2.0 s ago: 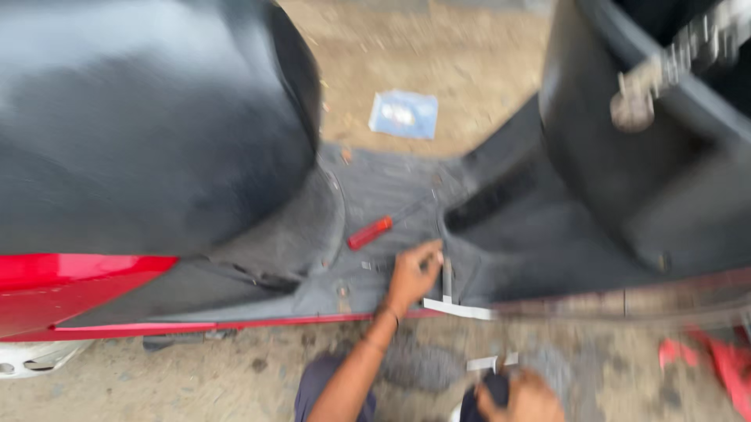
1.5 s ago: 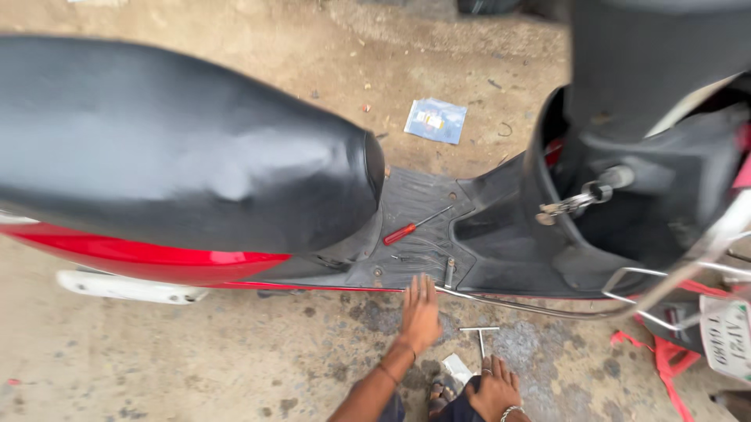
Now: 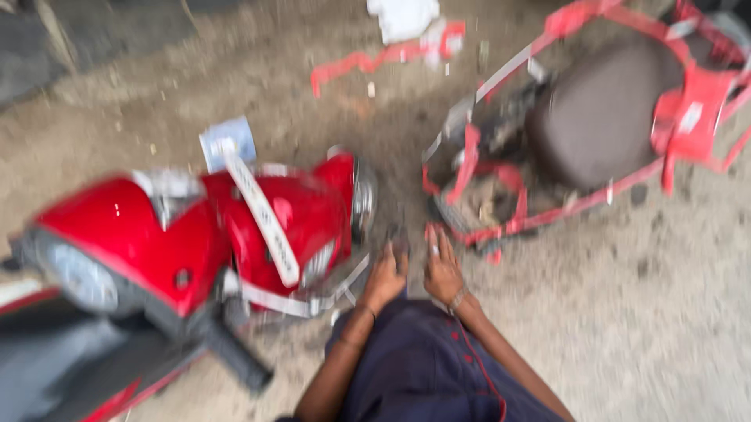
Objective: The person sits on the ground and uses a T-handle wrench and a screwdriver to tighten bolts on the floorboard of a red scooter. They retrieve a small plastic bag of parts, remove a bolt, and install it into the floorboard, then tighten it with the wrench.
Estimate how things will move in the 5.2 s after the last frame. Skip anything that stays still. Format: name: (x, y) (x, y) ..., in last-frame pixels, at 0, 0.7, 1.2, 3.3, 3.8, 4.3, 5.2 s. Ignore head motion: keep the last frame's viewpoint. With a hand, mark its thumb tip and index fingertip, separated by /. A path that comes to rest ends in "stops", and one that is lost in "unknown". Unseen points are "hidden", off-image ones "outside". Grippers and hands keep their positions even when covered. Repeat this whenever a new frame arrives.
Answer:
left hand: (408, 250)/(393, 230) (381, 121)/(352, 112) outside unknown
right hand: (421, 256)/(428, 211) (415, 82)/(420, 47) outside outside outside outside (417, 9)/(433, 23)

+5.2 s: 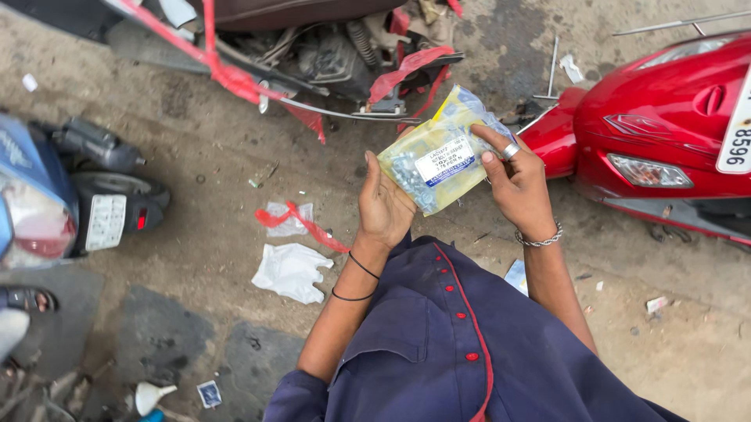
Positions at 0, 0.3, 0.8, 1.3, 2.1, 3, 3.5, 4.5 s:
yellow plastic parts bag: (444, 155) (473, 79) (465, 83) outside outside outside outside outside
left hand: (368, 151)/(416, 132) (425, 76)/(447, 72) (445, 70)/(450, 78) outside outside outside outside outside
right hand: (482, 154)/(477, 129) (510, 91)/(509, 68) (536, 89)/(533, 75) outside outside outside outside outside

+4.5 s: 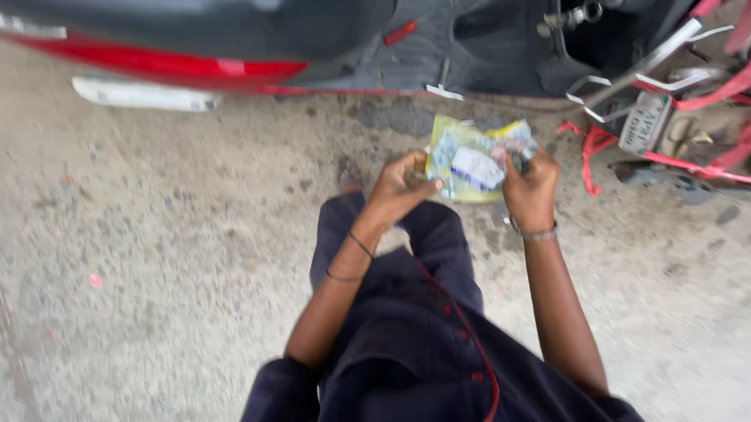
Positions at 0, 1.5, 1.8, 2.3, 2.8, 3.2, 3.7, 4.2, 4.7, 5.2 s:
yellow plastic parts bag: (475, 161) (407, 84) (391, 74) stops
left hand: (439, 183)/(438, 166) (390, 87)/(386, 76) (377, 78)/(368, 58) (415, 104)/(414, 95) (408, 109)/(408, 104) (407, 109)/(408, 105) (405, 109)/(406, 105) (405, 109)/(406, 106) (402, 107)/(405, 106) (398, 106)/(400, 106)
right hand: (498, 152)/(500, 147) (418, 74)/(419, 69) (411, 66)/(414, 62) (425, 102)/(425, 97) (416, 114)/(421, 102) (420, 108)/(421, 99) (412, 114)/(416, 105) (422, 103)/(416, 110) (414, 114)/(415, 107) (419, 109)/(420, 104)

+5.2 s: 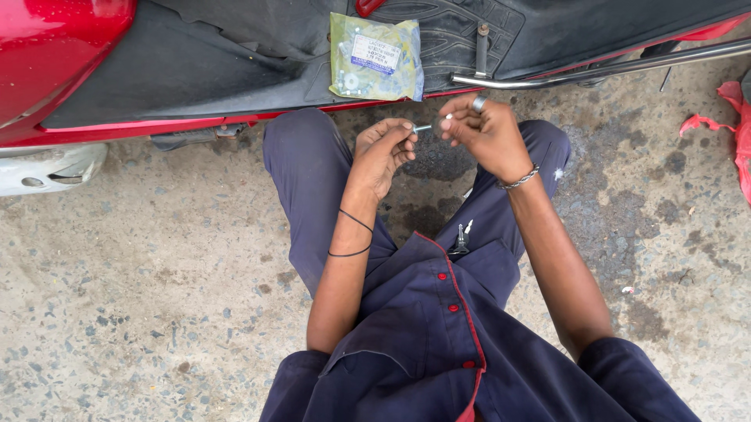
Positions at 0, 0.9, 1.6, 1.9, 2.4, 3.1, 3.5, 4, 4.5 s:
yellow plastic parts bag: (375, 59) (373, 56) (367, 57) (358, 45) (373, 45) stops
shiny silver bolt: (420, 128) (393, 114) (384, 115) (385, 114) (391, 111) (389, 108) (415, 118) (421, 123) (423, 124)
dark rusty bolt: (482, 28) (482, 28) (482, 28) (482, 28) (476, 26) (468, 22) (433, 109) (431, 116) (429, 118)
left hand: (406, 126)/(410, 125) (378, 123)/(390, 113) (374, 123)/(378, 115) (374, 122)/(378, 114) (380, 119)/(388, 110) (375, 113)/(387, 103) (395, 121)/(411, 111) (400, 125)/(416, 111) (400, 124)/(419, 107)
right hand: (446, 121)/(445, 112) (415, 45)/(414, 43) (393, 40)/(378, 37) (370, 31)/(364, 21) (481, 20)/(479, 6) (475, 20)/(477, 8) (450, 108)/(450, 94) (450, 115)/(445, 99) (451, 117)/(444, 101)

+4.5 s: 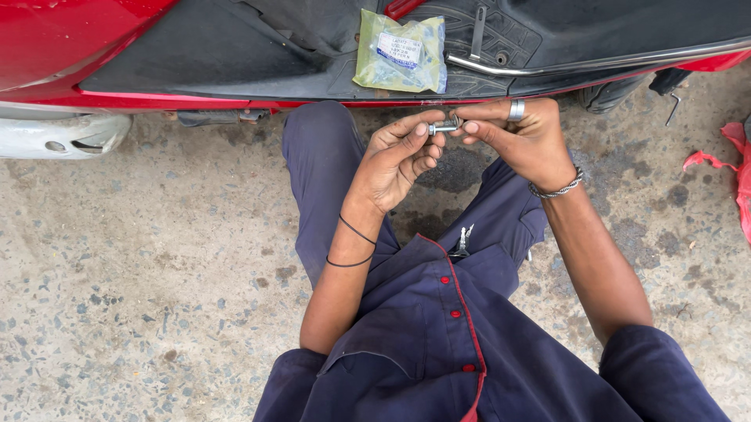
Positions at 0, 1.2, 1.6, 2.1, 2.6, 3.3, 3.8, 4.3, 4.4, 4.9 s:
shiny silver bolt: (441, 129) (437, 132) (443, 135) (414, 134) (392, 127) (415, 125) (538, 55) (532, 62) (531, 64) (526, 70)
dark rusty bolt: (449, 122) (446, 128) (451, 131) (451, 111) (390, 48) stops
chrome guard rail with bracket: (604, 62) (604, 62) (604, 62) (604, 62) (604, 62) (604, 62) (682, 45) (697, 67) (695, 72) (698, 66)
left hand: (420, 128)/(439, 113) (416, 131)/(434, 117) (421, 134)/(440, 122) (398, 136)/(411, 124) (383, 132)/(389, 124) (408, 143)/(411, 115) (468, 92)/(480, 43) (498, 104)/(505, 82) (499, 100)/(508, 71) (509, 100)/(509, 93)
right hand: (470, 125)/(464, 109) (456, 140)/(457, 115) (461, 141)/(463, 118) (461, 121)/(461, 100) (398, 54)/(396, 38) (419, 142)/(420, 111) (540, 59)/(547, 50) (551, 83)/(555, 81) (547, 94)/(551, 90) (535, 72)/(534, 62)

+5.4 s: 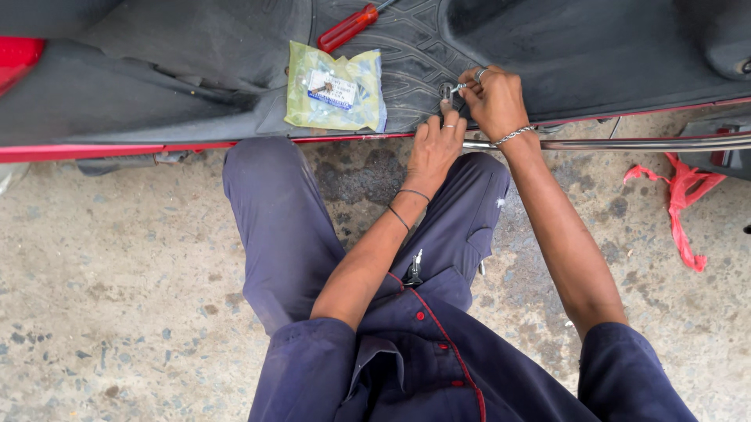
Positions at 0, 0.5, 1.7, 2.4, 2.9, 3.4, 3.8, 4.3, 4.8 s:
left hand: (451, 127)/(452, 124) (449, 124)/(451, 114) (452, 127)/(453, 118) (455, 138)/(452, 109) (456, 145)/(450, 126) (465, 142)/(452, 137) (451, 157)/(454, 130) (445, 158)/(452, 141) (445, 161)/(453, 128)
right hand: (464, 91)/(463, 79) (455, 89)/(452, 80) (454, 91)/(457, 88) (451, 85)/(468, 90) (448, 77)/(464, 78) (450, 87)/(453, 83) (442, 87)/(465, 89) (454, 91)/(454, 85) (446, 84)/(473, 92)

